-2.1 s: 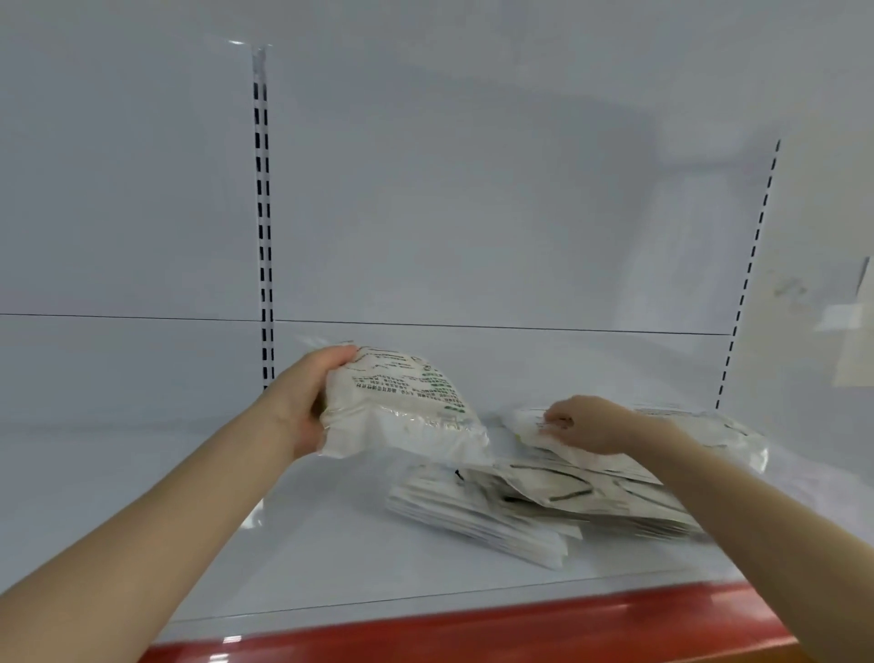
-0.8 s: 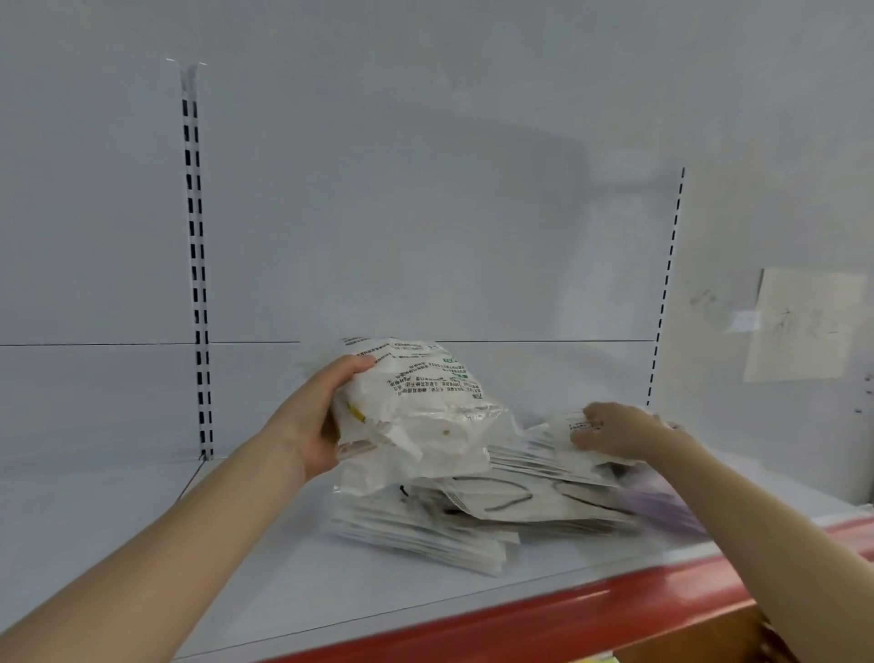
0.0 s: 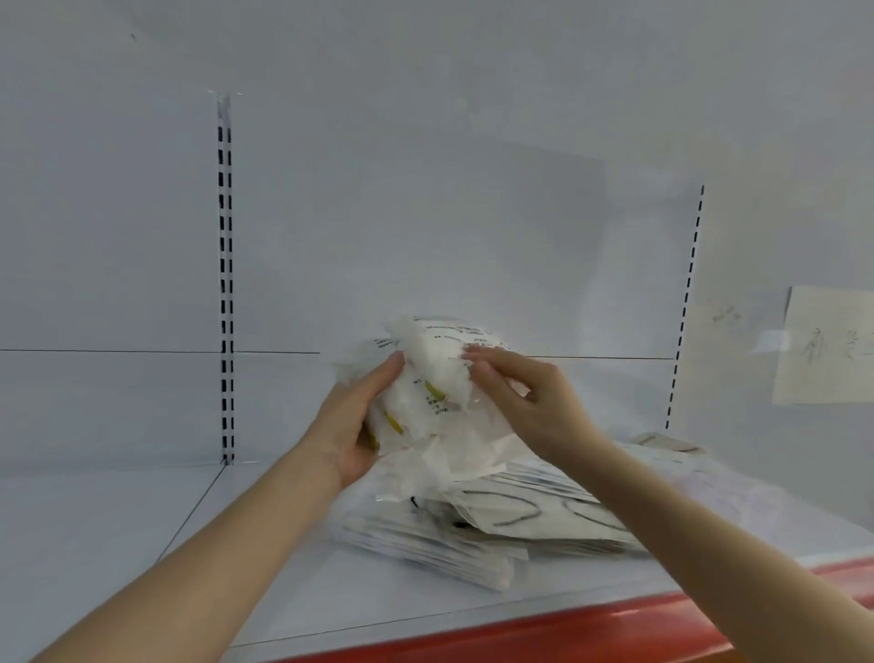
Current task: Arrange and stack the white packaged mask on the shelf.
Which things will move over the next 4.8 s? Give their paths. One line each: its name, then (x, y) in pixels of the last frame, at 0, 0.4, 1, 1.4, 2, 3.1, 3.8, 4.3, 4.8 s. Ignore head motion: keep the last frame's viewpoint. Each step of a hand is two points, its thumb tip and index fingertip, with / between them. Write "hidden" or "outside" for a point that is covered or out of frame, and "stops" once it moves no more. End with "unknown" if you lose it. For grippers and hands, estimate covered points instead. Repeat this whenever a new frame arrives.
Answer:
white printed mask bag: (378, 444) (305, 466) outside hidden hidden outside outside stops
white printed mask bag: (403, 407) (343, 416) outside hidden outside outside outside outside outside
white printed mask bag: (457, 376) (413, 382) outside hidden hidden outside outside outside outside
left hand: (407, 358)/(416, 355) (341, 369)/(356, 356) outside unknown
right hand: (472, 363)/(453, 354) (424, 367)/(455, 341) outside unknown

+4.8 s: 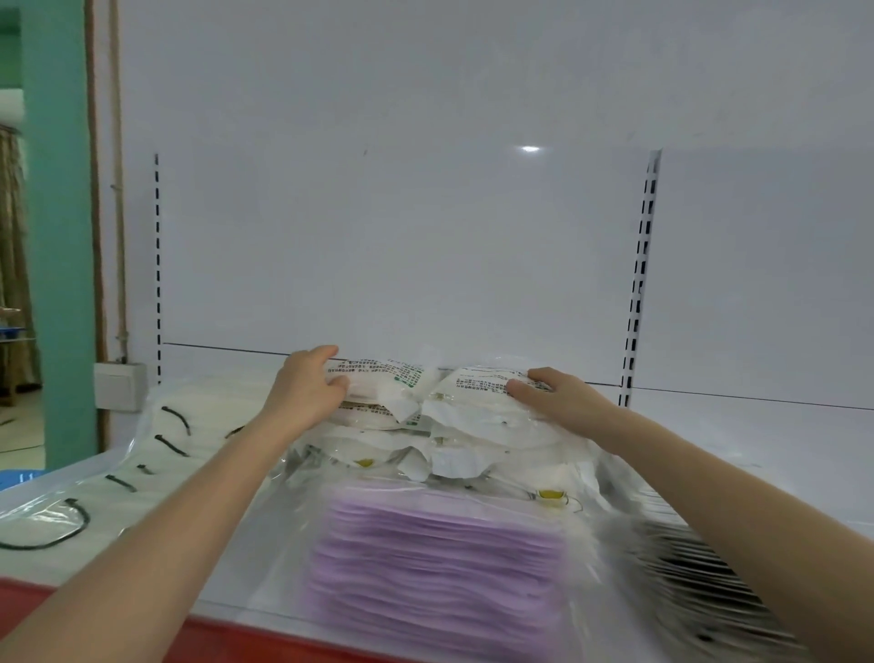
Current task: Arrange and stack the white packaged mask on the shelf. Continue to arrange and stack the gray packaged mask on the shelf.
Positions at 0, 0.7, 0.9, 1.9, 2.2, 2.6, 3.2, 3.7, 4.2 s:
left hand: (342, 371)/(335, 343) (649, 427)/(648, 435) outside unknown
right hand: (506, 378)/(522, 369) (670, 380)/(661, 377) outside/(863, 427) unknown

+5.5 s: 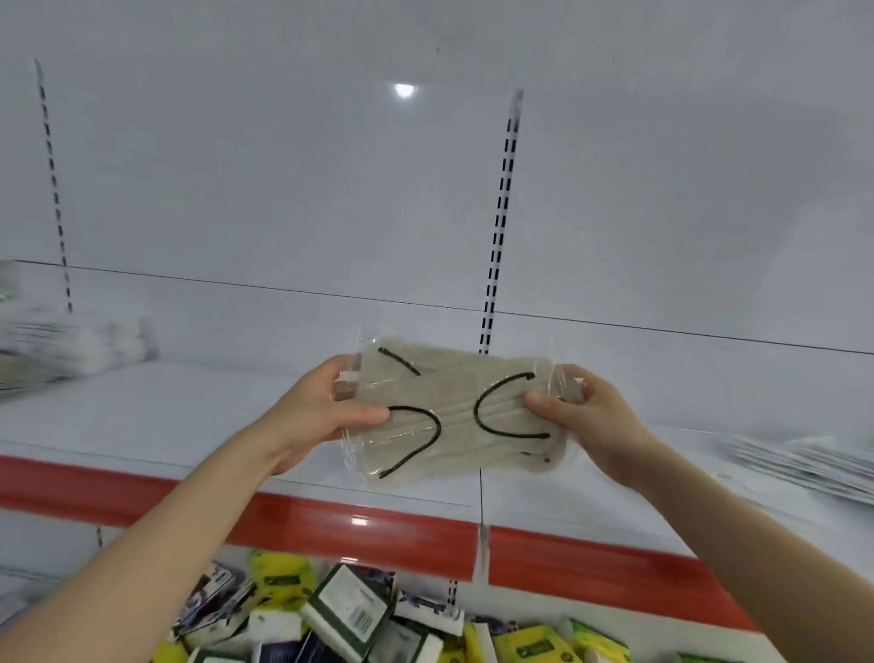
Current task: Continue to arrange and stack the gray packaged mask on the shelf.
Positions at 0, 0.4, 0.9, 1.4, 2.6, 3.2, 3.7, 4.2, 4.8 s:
bunch of gray packaged masks: (457, 413) (462, 425) (454, 419) (462, 418) outside outside outside outside outside
left hand: (399, 425)/(384, 369) (385, 436)/(385, 406) (387, 404)/(374, 370) (390, 415)/(376, 392) outside outside outside outside (350, 408)/(329, 442)
right hand: (529, 402)/(526, 379) (517, 429)/(546, 375) (532, 399)/(540, 381) (544, 416)/(541, 399) (48, 248)/(63, 254) (18, 328)/(20, 347) (42, 335)/(47, 354) (86, 325)/(115, 335) (445, 401)/(465, 401)

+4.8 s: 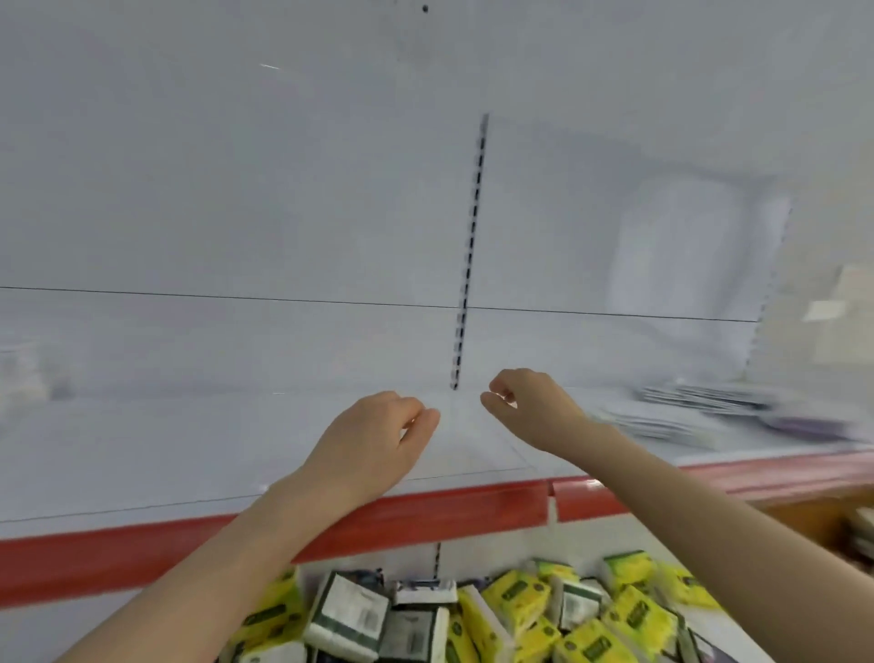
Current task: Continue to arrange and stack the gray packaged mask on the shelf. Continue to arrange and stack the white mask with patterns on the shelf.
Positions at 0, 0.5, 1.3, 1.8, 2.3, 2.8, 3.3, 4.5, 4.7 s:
bunch of white patterned packaged masks: (658, 429) (658, 429) (672, 415) (704, 385) (693, 393) (662, 369) (433, 348) outside outside
left hand: (436, 403)/(411, 439) (633, 404)/(610, 428) (621, 388)/(606, 395) (653, 375)/(639, 366) (623, 394)/(606, 370) (582, 380)/(581, 379) (346, 359)/(339, 359) outside outside
right hand: (484, 388)/(490, 386) (664, 409)/(667, 414) (682, 420)/(684, 421) (707, 392)/(697, 374) (683, 389)/(675, 388) (650, 362)/(650, 360) (447, 331)/(450, 335) outside (7, 333)/(1, 341)

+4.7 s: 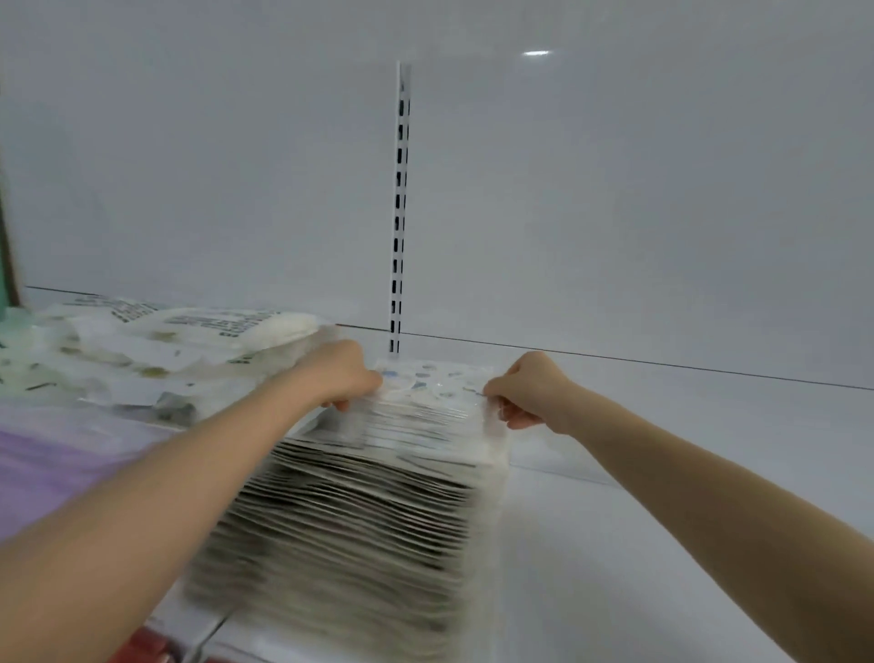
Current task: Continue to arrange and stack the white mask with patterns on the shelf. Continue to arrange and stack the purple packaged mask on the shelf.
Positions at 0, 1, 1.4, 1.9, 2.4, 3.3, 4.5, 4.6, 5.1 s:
bunch of white patterned packaged masks: (430, 385) (428, 404) stops
left hand: (370, 377)/(356, 387) outside/(815, 475) unknown
right hand: (494, 395)/(500, 408) outside unknown

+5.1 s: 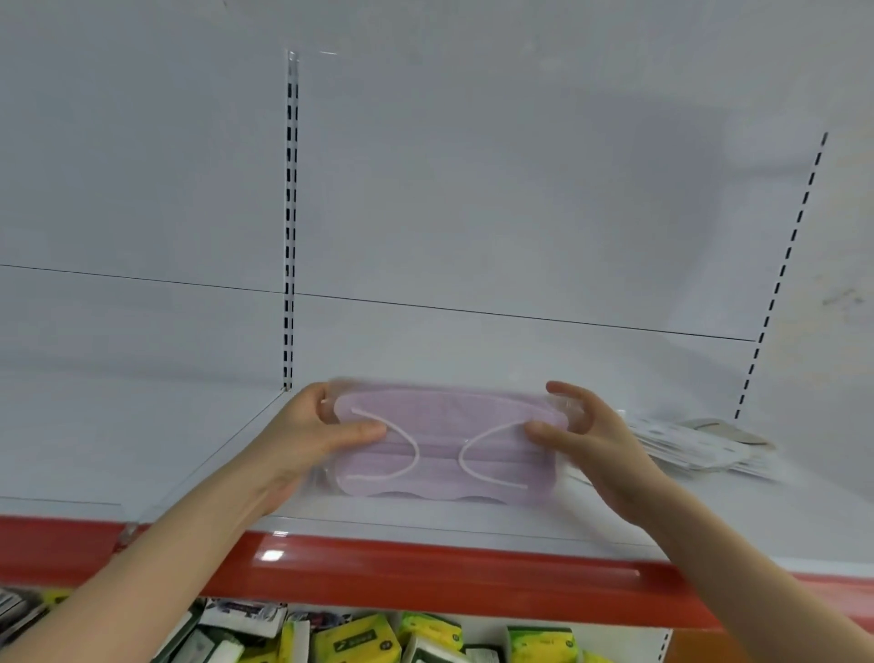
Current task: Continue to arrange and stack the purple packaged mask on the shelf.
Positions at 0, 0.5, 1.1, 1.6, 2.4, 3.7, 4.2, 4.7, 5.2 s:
bunch of purple packaged masks: (444, 442) (453, 438) (249, 420) outside outside outside outside outside outside
left hand: (392, 437)/(370, 390) (378, 433)/(347, 431) (147, 433)/(85, 452) unknown
right hand: (517, 432)/(536, 382) (525, 428)/(540, 439) (356, 381)/(377, 405) outside outside outside outside outside outside

